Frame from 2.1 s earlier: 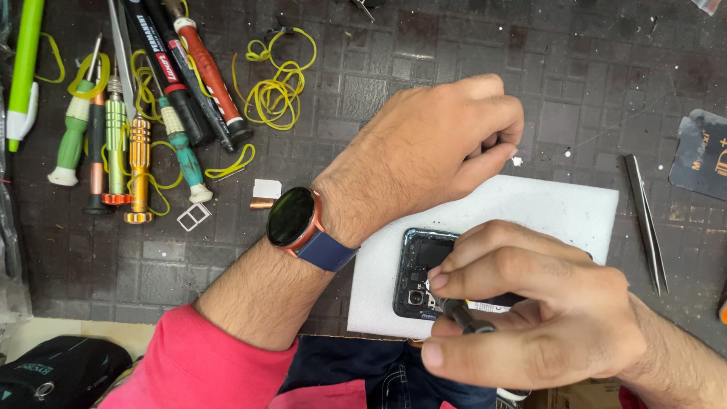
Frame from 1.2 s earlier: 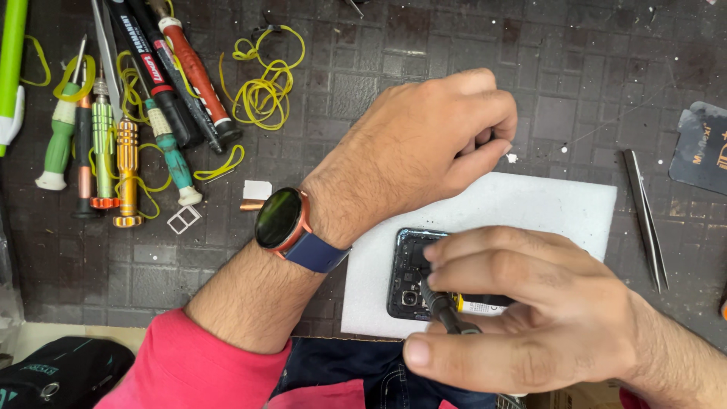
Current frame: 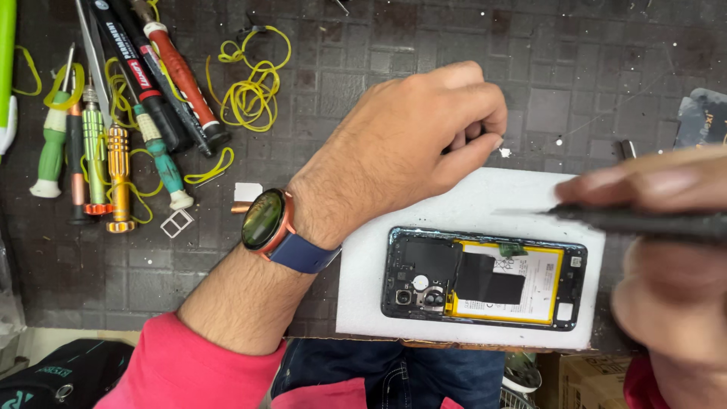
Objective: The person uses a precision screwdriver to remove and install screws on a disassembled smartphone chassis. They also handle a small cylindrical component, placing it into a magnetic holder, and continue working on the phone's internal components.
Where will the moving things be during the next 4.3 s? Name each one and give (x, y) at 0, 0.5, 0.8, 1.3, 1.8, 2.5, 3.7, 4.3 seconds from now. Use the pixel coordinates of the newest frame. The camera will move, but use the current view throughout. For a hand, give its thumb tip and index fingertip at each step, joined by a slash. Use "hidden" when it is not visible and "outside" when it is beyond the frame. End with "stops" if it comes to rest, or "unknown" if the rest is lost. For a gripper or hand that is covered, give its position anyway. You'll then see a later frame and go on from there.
black precision screwdriver: (642, 222) outside outside (725, 221) (710, 310) (681, 307) (660, 310) (662, 315)
right hand: (630, 221)/(624, 190) outside outside outside (683, 310)/outside (636, 304)/outside (642, 305)/outside (640, 310)/outside

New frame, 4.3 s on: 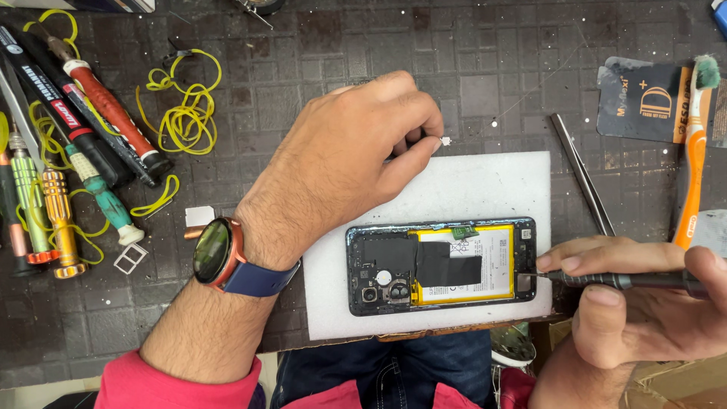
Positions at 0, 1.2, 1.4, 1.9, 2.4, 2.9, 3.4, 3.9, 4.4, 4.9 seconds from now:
black precision screwdriver: (617, 281) (608, 279) (609, 275) (614, 273) (617, 269) (613, 274) (607, 296) (602, 303) (603, 289) (634, 268)
right hand: (597, 279)/(702, 255) (579, 281)/(705, 278) (578, 279)/(700, 265) (592, 270)/(695, 232) (598, 270)/(699, 239) (598, 271)/(699, 237) (569, 293)/(657, 281) (579, 305)/(619, 312) (561, 299)/(633, 280) (643, 271)/(634, 257)

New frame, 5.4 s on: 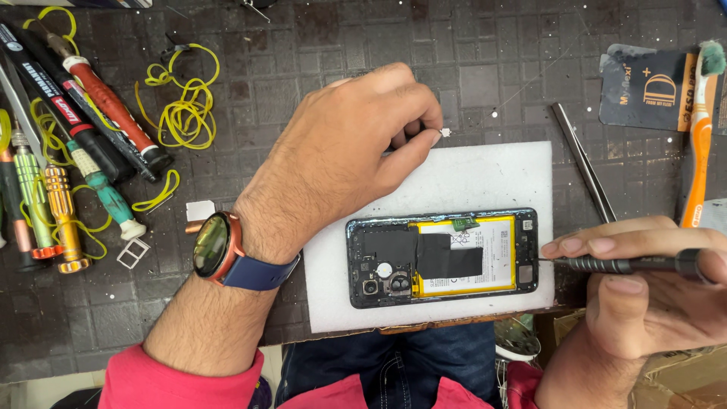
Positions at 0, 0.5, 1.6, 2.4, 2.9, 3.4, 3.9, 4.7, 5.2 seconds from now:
black precision screwdriver: (630, 265) (628, 276) (630, 248) (629, 235) (616, 232) (612, 221) (630, 204) (597, 244) (635, 216)
left hand: (427, 136)/(424, 131) (426, 135)/(424, 129) (431, 138)/(430, 129) (435, 144)/(435, 135) (446, 138)/(442, 130) (431, 143)/(429, 135) (434, 157)/(426, 149) (464, 175)/(424, 157) (463, 148)/(432, 139)
right hand: (618, 263)/(708, 244) (590, 275)/(693, 276) (620, 248)/outside (610, 228)/(707, 239) (582, 232)/(696, 242) (566, 217)/(714, 221) (572, 211)/outside (555, 234)/(667, 257) (579, 225)/(726, 236)

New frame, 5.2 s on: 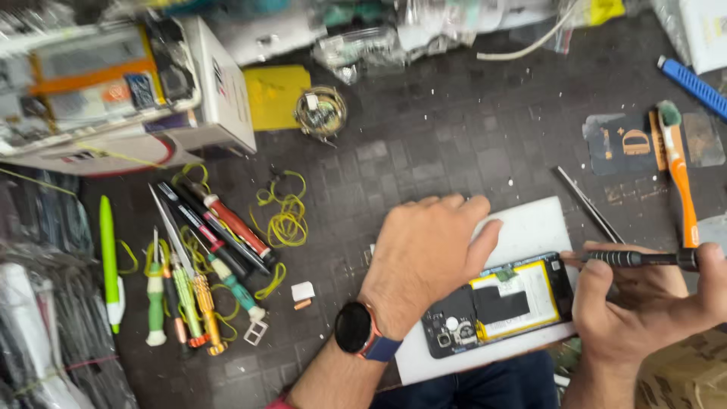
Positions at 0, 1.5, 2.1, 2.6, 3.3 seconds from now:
black precision screwdriver: (636, 259) (566, 273) (569, 266) (566, 259) (566, 273)
left hand: (495, 229)/(471, 225) (477, 260)/(443, 258) (485, 242)/(447, 240) (484, 235)/(450, 238) (480, 234)/(451, 238)
right hand: (598, 272)/(702, 265) (547, 286)/(597, 254) (555, 274)/(608, 241) (552, 271)/(600, 234) (558, 278)/(601, 254)

